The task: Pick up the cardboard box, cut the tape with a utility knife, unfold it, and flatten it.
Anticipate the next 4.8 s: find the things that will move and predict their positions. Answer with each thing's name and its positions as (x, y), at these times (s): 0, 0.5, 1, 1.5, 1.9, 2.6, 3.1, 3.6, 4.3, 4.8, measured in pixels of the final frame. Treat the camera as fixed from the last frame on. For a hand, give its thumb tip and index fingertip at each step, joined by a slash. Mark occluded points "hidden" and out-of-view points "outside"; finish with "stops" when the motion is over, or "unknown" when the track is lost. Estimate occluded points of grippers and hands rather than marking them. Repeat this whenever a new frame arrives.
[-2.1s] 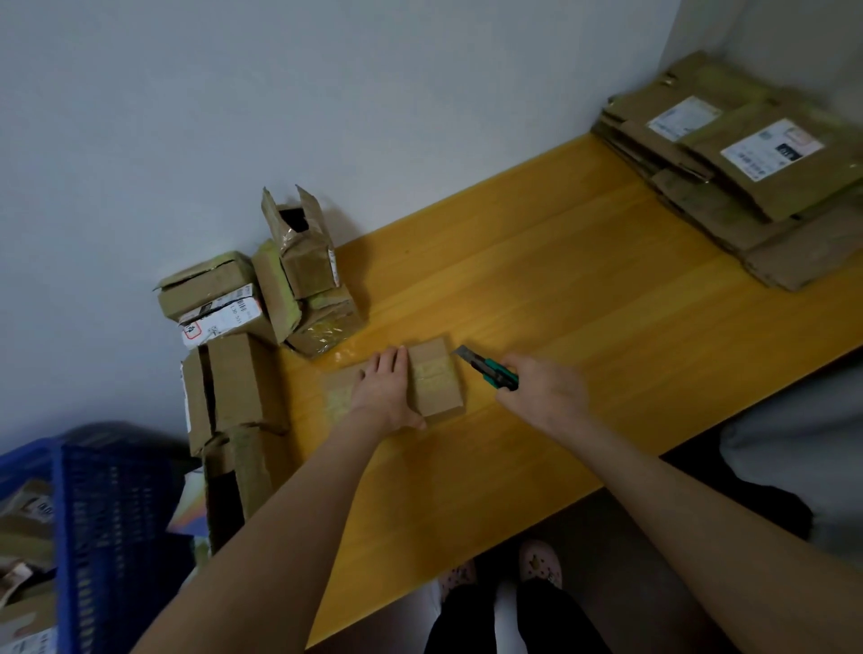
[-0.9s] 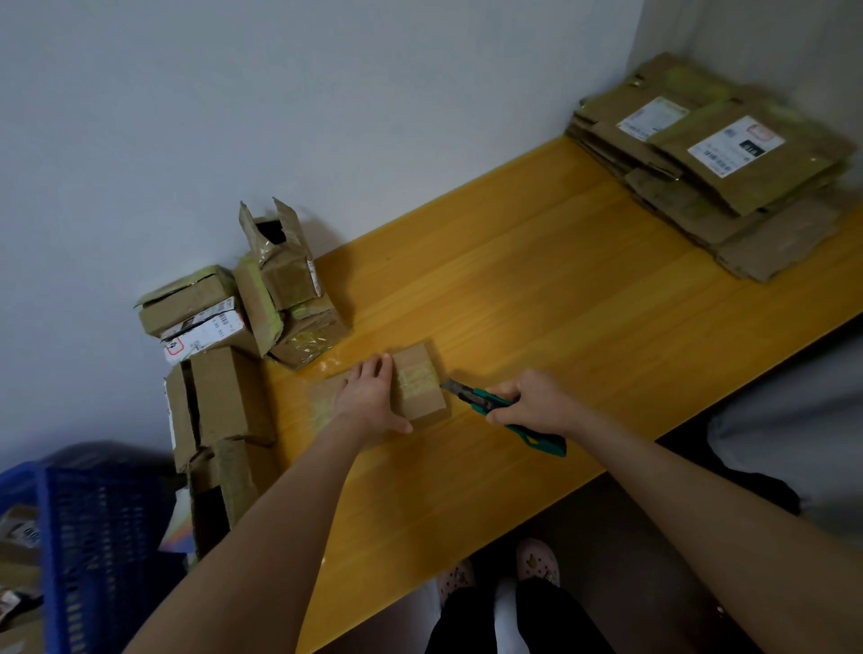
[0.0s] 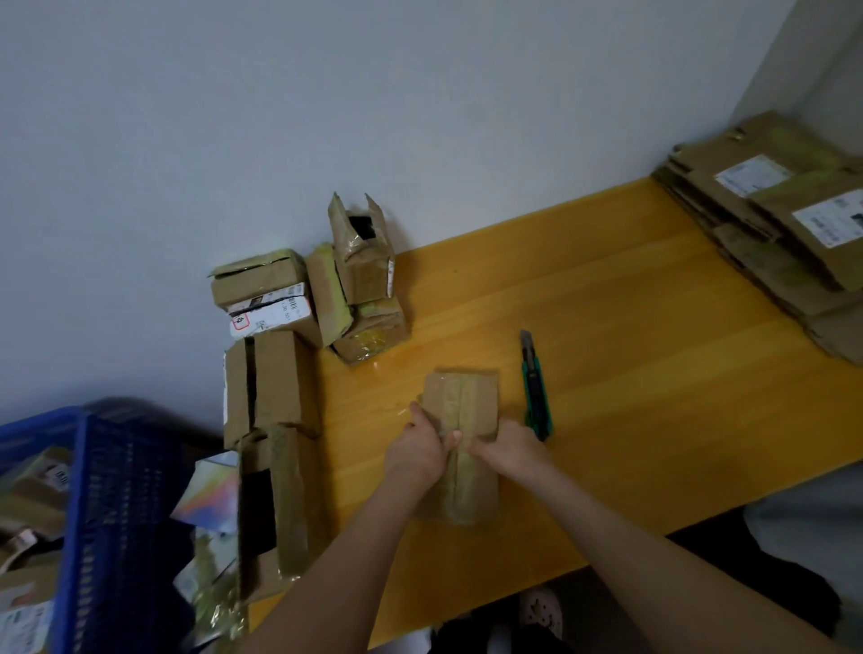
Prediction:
small brown cardboard box: (460, 445) (462, 446) (445, 418) (440, 373) (446, 376) (476, 354) (442, 353) (433, 371) (413, 366) (440, 343)
left hand: (455, 428)/(408, 399) (463, 430)/(408, 386) (451, 403)/(405, 380) (431, 351)/(399, 348) (409, 349)/(403, 359) (438, 319)/(429, 350) (367, 325)/(380, 336) (374, 324)/(373, 358) (371, 297)/(348, 261) (361, 362)/(356, 332)
right hand: (462, 437)/(485, 439) (467, 439)/(492, 449) (451, 406)/(480, 405) (438, 365)/(463, 341) (463, 373)/(481, 355) (481, 343)/(533, 306) (511, 327)/(504, 326) (488, 323)/(544, 265) (485, 314)/(495, 332) (517, 305)/(513, 319)

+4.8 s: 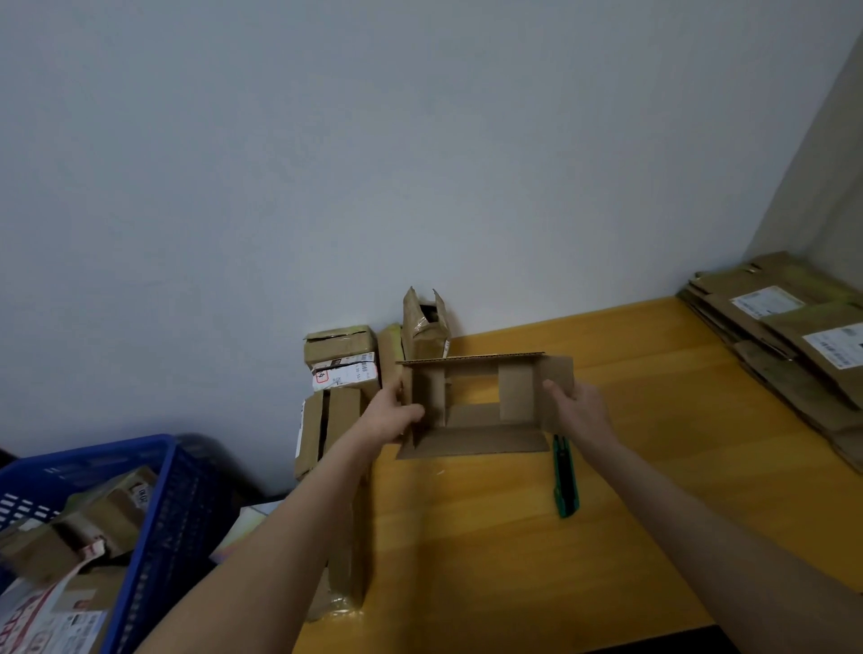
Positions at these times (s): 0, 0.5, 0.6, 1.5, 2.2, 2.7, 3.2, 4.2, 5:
small brown cardboard box: (483, 405) (477, 411) (469, 411) (508, 410) (477, 409) (503, 407) (481, 446) (489, 478) (486, 481)
left hand: (420, 411)/(419, 389) (413, 380)/(418, 396) (413, 382)/(413, 389) (443, 415)/(467, 402) (445, 428)/(412, 414) (416, 395)/(431, 391) (421, 437)/(385, 437) (457, 471)/(447, 435) (480, 494)/(460, 465)
right hand: (546, 380)/(542, 392) (547, 392)/(529, 388) (567, 376)/(530, 391) (519, 408)/(549, 421) (543, 398)/(532, 406) (602, 375)/(563, 404) (551, 449)/(553, 440) (491, 483)/(499, 441) (489, 484)/(498, 451)

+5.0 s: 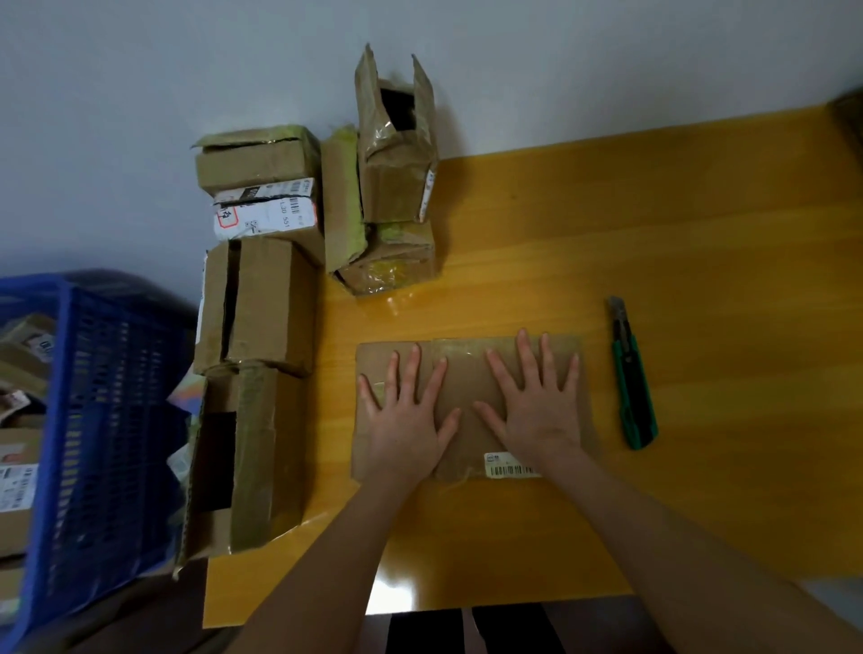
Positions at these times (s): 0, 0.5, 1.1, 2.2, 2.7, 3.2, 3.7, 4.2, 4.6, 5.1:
small brown cardboard box: (469, 409) (468, 408) (468, 408) outside outside outside outside stops
left hand: (460, 406)/(438, 359) (457, 410)/(435, 358) (397, 418)/(348, 390) outside outside outside outside (557, 459)/(527, 369) (362, 451)/(328, 378) (225, 405)/(190, 415)
right hand: (474, 396)/(493, 345) (481, 394)/(490, 350) (533, 455)/(593, 402) outside outside outside outside (639, 404)/(632, 324) (429, 420)/(430, 342) (284, 403)/(313, 381)

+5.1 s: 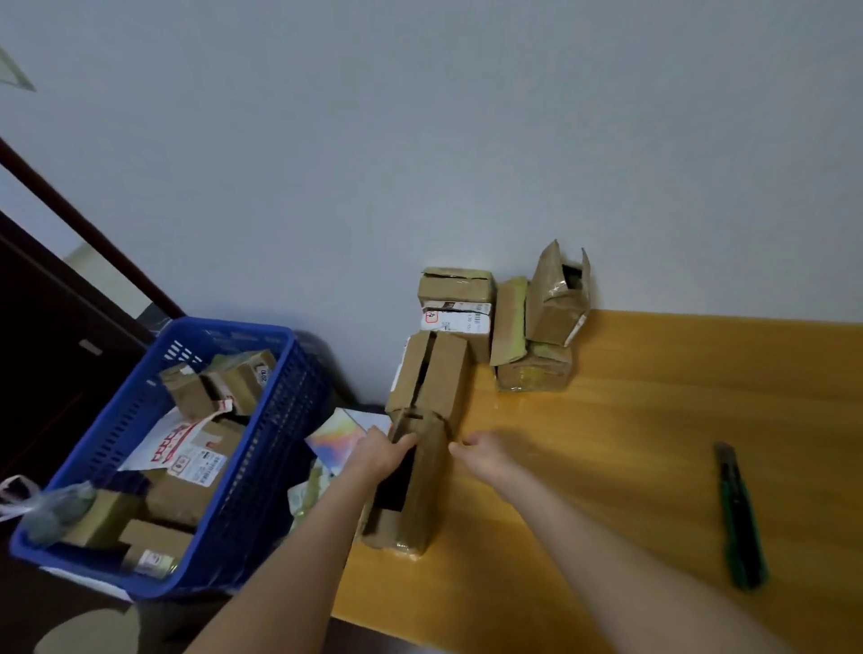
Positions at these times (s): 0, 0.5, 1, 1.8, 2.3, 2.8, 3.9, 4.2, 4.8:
green utility knife: (739, 518) (739, 518) (739, 518) (739, 518) (739, 518) (699, 492) (644, 512) (646, 506) (637, 527)
narrow taped cardboard box: (407, 481) (496, 469) (587, 423) (636, 447) (597, 440) (562, 432) (533, 449) stops
left hand: (414, 433)/(381, 436) (473, 431)/(473, 444) (588, 398)/(572, 385) (629, 446)/(617, 418) (621, 476)/(609, 398) (575, 464)/(593, 398) (533, 484)/(550, 416) stops
right hand: (451, 444)/(466, 439) (567, 419)/(537, 443) (614, 454)/(623, 415) (649, 459)/(671, 442) (666, 492)/(678, 475) (710, 528)/(721, 494) (633, 518)/(645, 481) (644, 510)/(644, 481) (634, 529)/(638, 492)

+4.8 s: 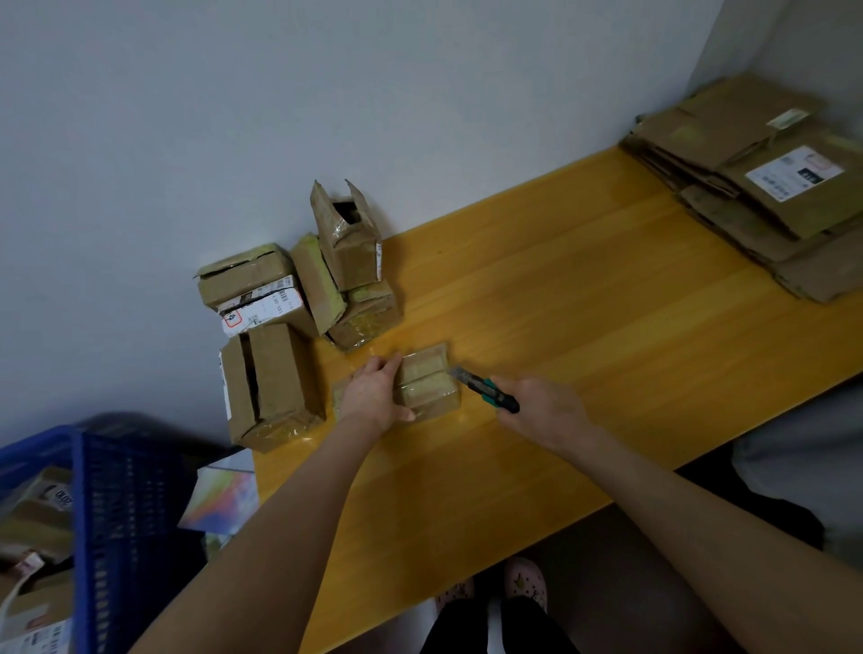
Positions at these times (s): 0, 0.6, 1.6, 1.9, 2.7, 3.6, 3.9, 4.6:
green utility knife: (499, 396) (522, 398) (443, 381) (433, 371) (475, 367) (464, 384) stops
narrow taped cardboard box: (398, 387) (397, 389) (410, 396) (409, 397) (412, 392) (419, 394) stops
left hand: (411, 415)/(397, 348) (412, 416)/(394, 349) (389, 433)/(361, 371) (387, 434)/(362, 372) (385, 435)/(358, 374) (396, 434)/(370, 375) stops
right hand: (496, 400)/(488, 370) (509, 387)/(518, 364) (437, 383)/(407, 367) (425, 384)/(391, 365) (481, 357)/(437, 345) (468, 384)/(447, 372) (476, 396)/(457, 382) (482, 400)/(464, 387)

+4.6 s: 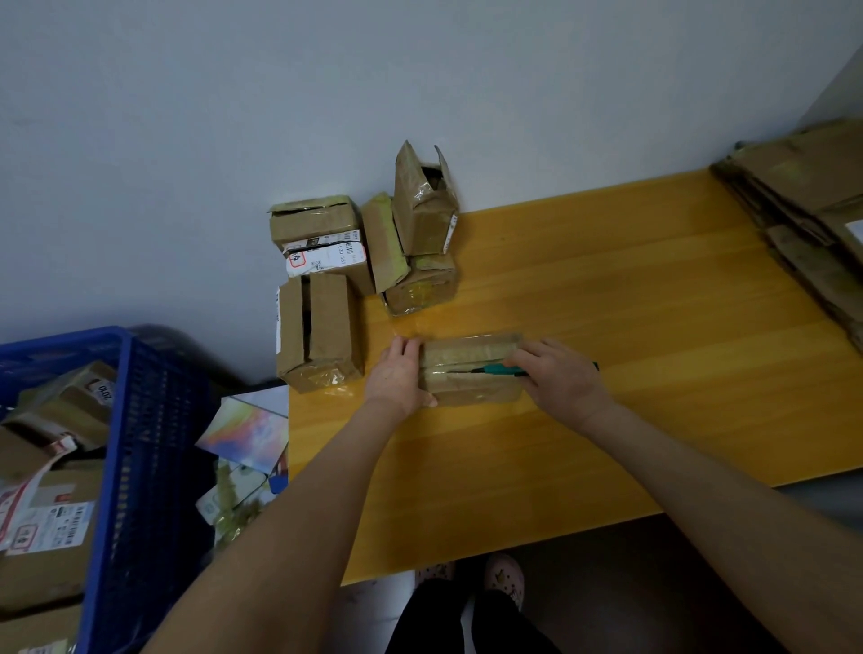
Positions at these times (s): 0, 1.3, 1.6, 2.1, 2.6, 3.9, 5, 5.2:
green utility knife: (519, 369) (521, 359) (540, 356) (557, 327) (504, 389) (552, 369) (546, 366) (548, 376)
narrow taped cardboard box: (464, 369) (465, 370) (467, 370) (475, 388) (459, 375) (445, 358) stops
left hand: (434, 403)/(419, 338) (440, 403)/(421, 342) (438, 403)/(420, 341) (426, 378)/(448, 331) (450, 362)/(440, 327) (444, 375)/(465, 317) stops
right hand: (527, 390)/(513, 373) (536, 378)/(513, 365) (563, 380)/(539, 367) (563, 338)/(561, 318) (502, 379)/(502, 376) (556, 370)/(550, 349) (544, 370)/(546, 351) (545, 381)/(547, 360)

